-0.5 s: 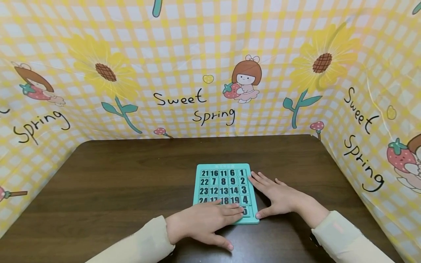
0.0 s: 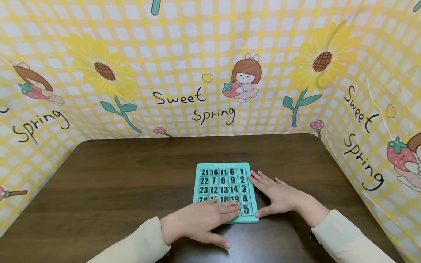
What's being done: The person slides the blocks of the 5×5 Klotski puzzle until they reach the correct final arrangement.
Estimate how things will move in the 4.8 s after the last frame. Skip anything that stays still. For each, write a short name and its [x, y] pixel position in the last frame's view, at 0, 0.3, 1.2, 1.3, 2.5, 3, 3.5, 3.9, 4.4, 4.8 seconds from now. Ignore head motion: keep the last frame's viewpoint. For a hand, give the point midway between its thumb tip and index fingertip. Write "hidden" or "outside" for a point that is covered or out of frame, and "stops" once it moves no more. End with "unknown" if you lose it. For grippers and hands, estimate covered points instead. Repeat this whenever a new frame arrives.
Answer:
teal number 10 tile: hidden [225, 211] [236, 211] stops
teal number 15 tile: hidden hidden hidden hidden [216, 211] [223, 210] stops
left hand: [228, 226] [214, 226] [224, 228] [224, 228] [205, 227] [210, 227] [211, 226] [194, 221] [187, 227] [195, 227]

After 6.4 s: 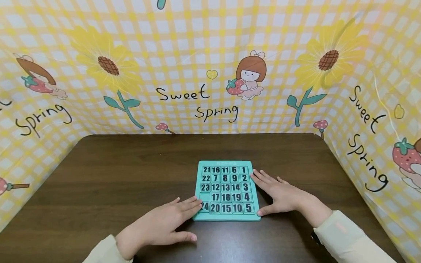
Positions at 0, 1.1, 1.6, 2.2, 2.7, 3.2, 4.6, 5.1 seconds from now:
teal number 23 tile: [205, 188] [205, 188] [205, 195] stops
teal number 22 tile: [206, 178] [206, 178] [206, 178] [206, 178] [206, 178] [205, 185] stops
left hand: [194, 218] [197, 200] [196, 207] [196, 207] [197, 191] [197, 196] [201, 179] [199, 188]

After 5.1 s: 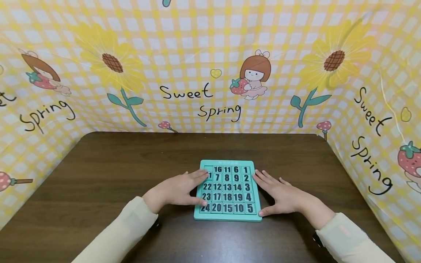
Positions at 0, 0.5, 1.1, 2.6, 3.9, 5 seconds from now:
left hand: [201, 187] [203, 190] [210, 181] [220, 180] [212, 178] [229, 180]

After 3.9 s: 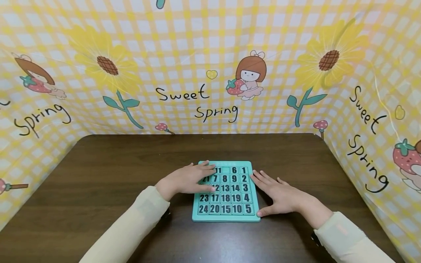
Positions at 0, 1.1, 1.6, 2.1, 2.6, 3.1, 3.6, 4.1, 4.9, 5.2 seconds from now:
teal number 6 tile: [234, 170] [234, 170] [227, 170] [225, 170] hidden hidden hidden hidden [224, 171] [224, 171]
teal number 1 tile: [243, 170] [243, 170] [243, 170] [243, 170] [243, 170] [239, 171] [235, 171] [234, 171] hidden hidden
left hand: [209, 179] [226, 181] [219, 183] [219, 184] unknown

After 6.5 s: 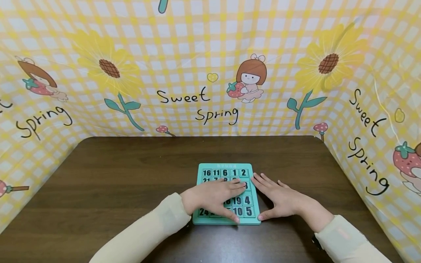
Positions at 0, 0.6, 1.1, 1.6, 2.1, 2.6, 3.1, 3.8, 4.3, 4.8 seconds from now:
teal number 5 tile: [249, 212] [249, 212] [249, 212] [249, 212] [249, 212] [249, 211] [248, 206] [247, 200] stops
teal number 4 tile: [247, 200] [247, 200] [247, 200] [246, 195] [246, 192] stops
left hand: [236, 202] [235, 199] [239, 216] [238, 211] unknown

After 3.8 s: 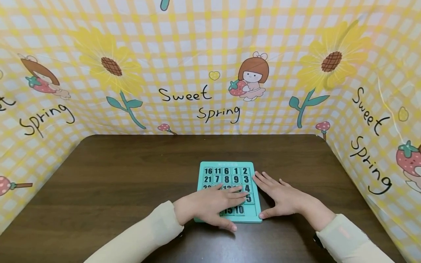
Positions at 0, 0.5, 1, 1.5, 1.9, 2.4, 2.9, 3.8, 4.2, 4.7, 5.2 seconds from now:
teal number 10 tile: [239, 210] [239, 210] [246, 210] [250, 209] stops
teal number 15 tile: [228, 211] hidden hidden hidden [227, 210] [231, 210] [239, 210] stops
teal number 20 tile: hidden hidden hidden hidden hidden hidden hidden [217, 210] [222, 210] [228, 210] [228, 210]
left hand: [234, 212] [228, 224] [235, 224] [237, 225] [219, 226] [218, 229] [225, 228] [203, 226] [209, 227] [216, 227] [193, 222]

